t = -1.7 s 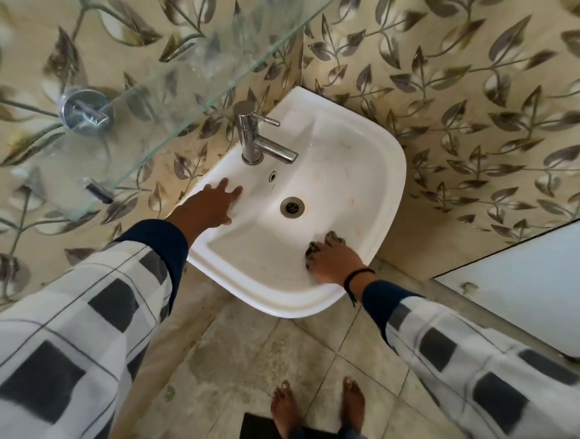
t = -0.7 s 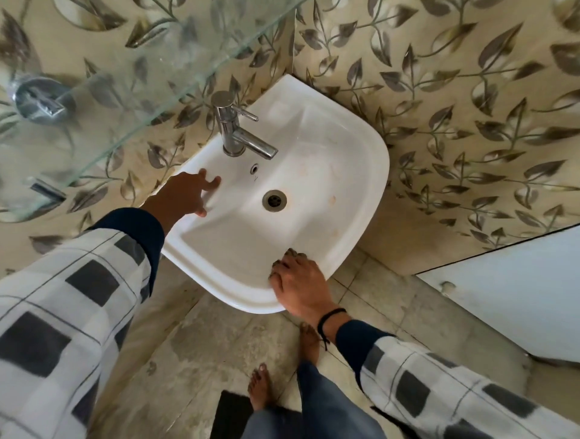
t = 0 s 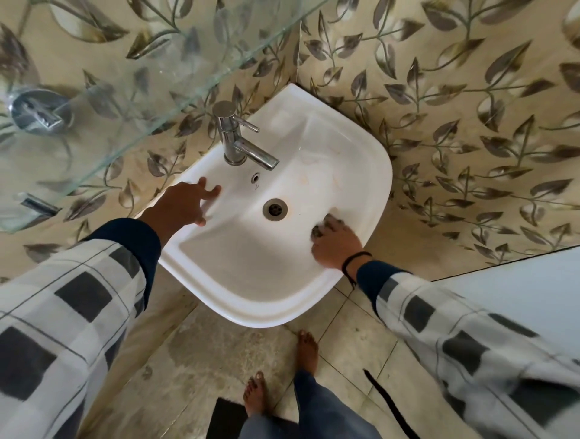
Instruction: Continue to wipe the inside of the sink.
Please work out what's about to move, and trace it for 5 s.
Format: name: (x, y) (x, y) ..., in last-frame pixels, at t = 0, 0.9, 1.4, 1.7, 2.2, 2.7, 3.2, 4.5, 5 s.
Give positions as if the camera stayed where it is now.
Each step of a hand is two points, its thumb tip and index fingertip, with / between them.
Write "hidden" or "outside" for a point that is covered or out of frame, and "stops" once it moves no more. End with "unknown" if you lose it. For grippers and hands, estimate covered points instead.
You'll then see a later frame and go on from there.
dark brown patterned cleaning cloth: (324, 227) (331, 212) (335, 208) (323, 228) (339, 207) (346, 185) (343, 185) (330, 178) (323, 163)
left hand: (201, 222)/(220, 183) (202, 221)/(218, 182) (203, 223)/(217, 182) (218, 213)/(218, 181) (232, 185)/(213, 167) (239, 184)/(221, 162) (240, 184)/(220, 154) (228, 195)/(226, 166) (228, 195)/(226, 166)
right hand: (318, 246)/(318, 233) (323, 230)/(324, 214) (323, 227)/(326, 209) (317, 238)/(317, 228) (333, 217)/(336, 203) (342, 200)/(345, 178) (342, 200)/(342, 184) (337, 192)/(328, 178) (336, 175)/(322, 164)

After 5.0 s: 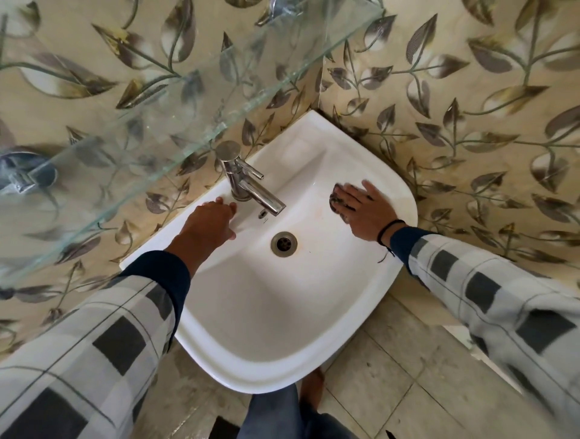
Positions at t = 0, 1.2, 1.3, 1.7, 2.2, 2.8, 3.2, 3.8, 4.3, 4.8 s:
dark brown patterned cleaning cloth: (339, 200) (328, 201) (326, 213) (327, 179) (304, 216) (299, 213) (300, 218) (302, 217) (331, 165) (287, 241)
right hand: (352, 215)/(338, 200) (336, 221)/(324, 203) (343, 226)/(326, 210) (336, 193)/(324, 174) (313, 230)/(299, 210) (302, 229)/(294, 208) (308, 231)/(296, 213) (314, 230)/(300, 213) (335, 192)/(334, 164) (294, 254)/(283, 237)

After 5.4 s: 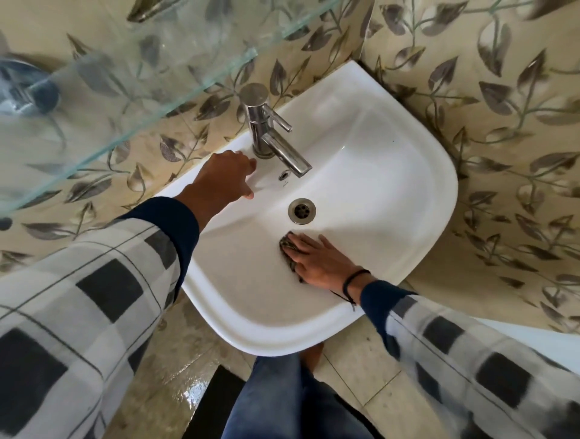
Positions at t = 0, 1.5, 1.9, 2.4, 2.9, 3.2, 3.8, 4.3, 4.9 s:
dark brown patterned cleaning cloth: (290, 251) (318, 214) (338, 187) (263, 277) (293, 268) (297, 278) (290, 278) (272, 273) (291, 277)
right hand: (298, 262)/(285, 241) (312, 234)/(312, 211) (338, 208)/(335, 185) (261, 291)/(256, 270) (290, 283)/(289, 258) (301, 294)/(292, 273) (292, 290)/(285, 269) (271, 289)/(266, 267) (295, 292)/(285, 270)

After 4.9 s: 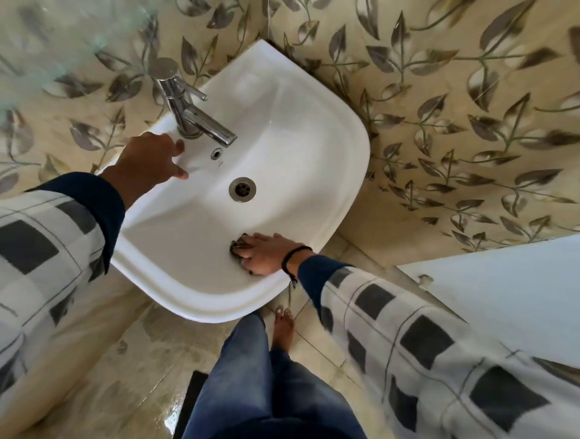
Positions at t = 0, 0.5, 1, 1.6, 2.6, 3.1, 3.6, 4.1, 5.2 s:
dark brown patterned cleaning cloth: (241, 249) (212, 249) (234, 182) (265, 179) (230, 225) (246, 220) (215, 266) (186, 240) (302, 119)
left hand: (187, 176)/(173, 149) (186, 174)/(177, 149) (186, 173)/(180, 142) (185, 172)/(180, 141) (185, 172)/(176, 146) (186, 174)/(174, 147) (184, 171)/(179, 138) (185, 172)/(176, 146) (185, 173)/(178, 138)
right hand: (246, 261)/(234, 244) (205, 264)/(202, 245) (237, 199)/(229, 182) (265, 197)/(260, 175) (224, 241)/(213, 226) (244, 236)/(232, 223) (210, 278)/(201, 266) (172, 253)/(167, 233) (309, 149)/(295, 133)

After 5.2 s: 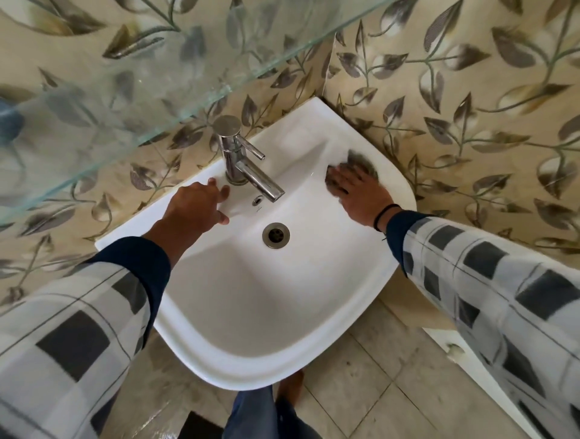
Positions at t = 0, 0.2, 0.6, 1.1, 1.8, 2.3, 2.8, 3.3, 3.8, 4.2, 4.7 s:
dark brown patterned cleaning cloth: (346, 174) (325, 224) (314, 190) (315, 200) (238, 307) (327, 261) (238, 340) (339, 278) (236, 305) (293, 261) (228, 332)
left hand: (226, 218)/(225, 183) (226, 219)/(220, 182) (227, 220)/(222, 184) (226, 217)/(225, 183) (226, 220)/(220, 192) (228, 219)/(222, 192) (227, 218)/(220, 191) (228, 217)/(222, 189) (227, 218)/(218, 192) stops
right hand: (350, 204)/(337, 187) (326, 245)/(311, 231) (306, 209)/(299, 188) (308, 217)/(301, 197) (222, 326)/(215, 301) (320, 286)/(314, 276) (228, 350)/(217, 329) (323, 294)/(329, 296) (220, 323)/(218, 306) (284, 280)/(275, 259) (222, 336)/(212, 313)

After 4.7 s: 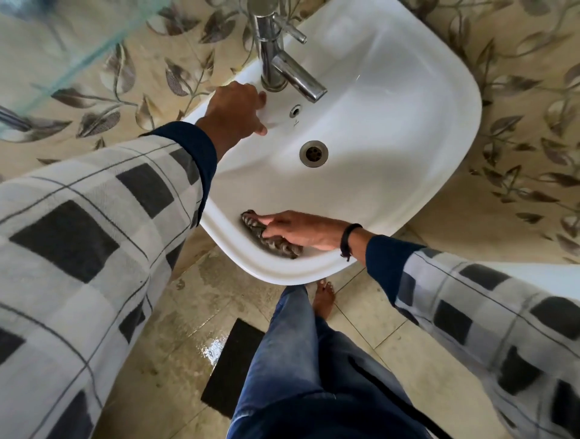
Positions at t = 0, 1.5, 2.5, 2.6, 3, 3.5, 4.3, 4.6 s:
dark brown patterned cleaning cloth: (270, 237) (333, 184) (348, 157) (344, 175) (262, 220) (320, 179) (242, 221) (268, 242)
right hand: (265, 238)/(254, 221) (332, 170)/(330, 159) (352, 140)/(350, 141) (340, 155)/(340, 171) (261, 222)/(274, 236) (321, 164)/(309, 168) (242, 241)/(243, 229) (275, 254)/(283, 252)

